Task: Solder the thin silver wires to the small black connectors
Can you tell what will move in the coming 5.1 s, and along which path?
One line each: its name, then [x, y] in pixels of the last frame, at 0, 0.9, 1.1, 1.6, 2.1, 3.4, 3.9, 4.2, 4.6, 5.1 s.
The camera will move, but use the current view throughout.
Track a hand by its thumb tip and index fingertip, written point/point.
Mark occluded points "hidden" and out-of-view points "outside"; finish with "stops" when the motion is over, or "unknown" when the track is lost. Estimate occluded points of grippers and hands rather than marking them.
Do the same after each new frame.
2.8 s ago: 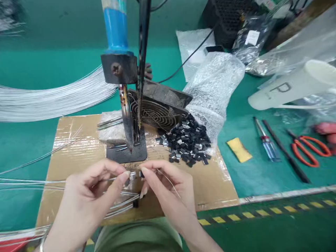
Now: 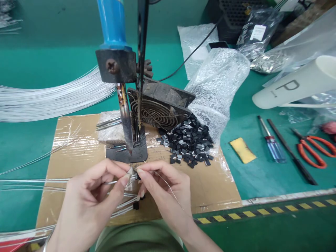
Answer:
pair of thin silver wires: [55, 181] [55, 178] [54, 177] [53, 173] [52, 172] [50, 171] [47, 171] stops
small black connector: [138, 175] [136, 165] [135, 162] [134, 156] stops
strand of solder wire: [166, 183] [165, 183] [162, 186] [162, 181] [161, 179] [161, 179] [161, 179] [162, 179] [159, 181] [158, 181]
left hand: [132, 175]/[128, 185] [128, 167]/[125, 172] [127, 165]/[126, 169] [126, 159]/[126, 162] [123, 158]/[124, 161] stops
right hand: [136, 172]/[137, 175] [156, 171]/[155, 183] [147, 174]/[150, 183] [146, 168]/[150, 178] [144, 166]/[149, 177] [145, 165]/[150, 176] [143, 165]/[148, 177] [145, 165]/[148, 177] [144, 167]/[148, 176] [144, 168]/[147, 176]

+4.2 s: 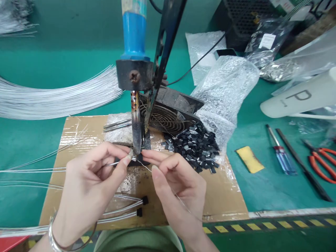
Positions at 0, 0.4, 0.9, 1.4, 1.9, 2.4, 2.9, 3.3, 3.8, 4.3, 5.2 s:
strand of solder wire: [168, 185] [165, 186] [164, 187] [164, 187] [163, 186] stops

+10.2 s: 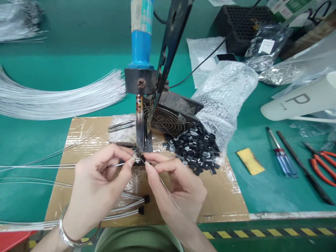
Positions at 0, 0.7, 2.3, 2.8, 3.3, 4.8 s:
pair of thin silver wires: [63, 166] [62, 171] [110, 203] stops
small black connector: [142, 159] [141, 162] [142, 202] stops
strand of solder wire: [161, 181] [166, 182] [209, 190] [201, 203] [201, 202] [197, 199]
pair of thin silver wires: [45, 157] [45, 157] hidden [48, 150] [47, 166] [62, 175]
small black connector: hidden hidden [179, 165] [179, 165] [179, 165] [170, 167]
right hand: [148, 169]/[148, 176] [154, 167]/[155, 173] [184, 165]/[180, 167] [180, 166]/[179, 165] [182, 166]/[180, 165] [172, 168]/[171, 170]

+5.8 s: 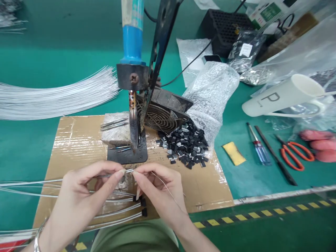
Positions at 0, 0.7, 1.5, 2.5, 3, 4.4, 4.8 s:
strand of solder wire: [165, 184] [165, 184] [169, 183] [168, 181] [167, 183] [165, 176] [164, 184]
pair of thin silver wires: [54, 181] [57, 179] [59, 176] [59, 180] [62, 177] [63, 174] [63, 172]
small black connector: [134, 172] [135, 171] [140, 170] [139, 170] [137, 171] [137, 165] [139, 160]
left hand: [123, 174]/[122, 174] [125, 175]/[126, 175] [128, 173]/[127, 176] [127, 170]/[127, 174] [132, 171]/[130, 175] [133, 165]/[129, 173] [131, 163]/[129, 168]
right hand: [133, 173]/[132, 178] [134, 173]/[133, 178] [141, 171]/[139, 173] [140, 168]/[136, 168] [137, 169]/[132, 168] [165, 169]/[159, 167] [153, 169]/[153, 178]

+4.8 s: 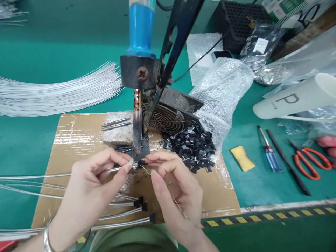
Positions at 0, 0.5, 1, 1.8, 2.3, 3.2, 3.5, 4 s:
strand of solder wire: [168, 190] [164, 188] [164, 185] [163, 184] [163, 184] [159, 184] stops
pair of thin silver wires: [60, 175] [59, 171] [58, 169] [56, 169] stops
small black connector: [141, 163] [139, 159] stops
left hand: [133, 166]/[130, 171] [134, 161]/[132, 165] [131, 159]/[133, 161] stops
right hand: [156, 173]/[156, 184] [147, 171]/[150, 179] [147, 169]/[152, 178] [147, 168]/[151, 178] [147, 167]/[151, 178] [146, 169]/[147, 178] stops

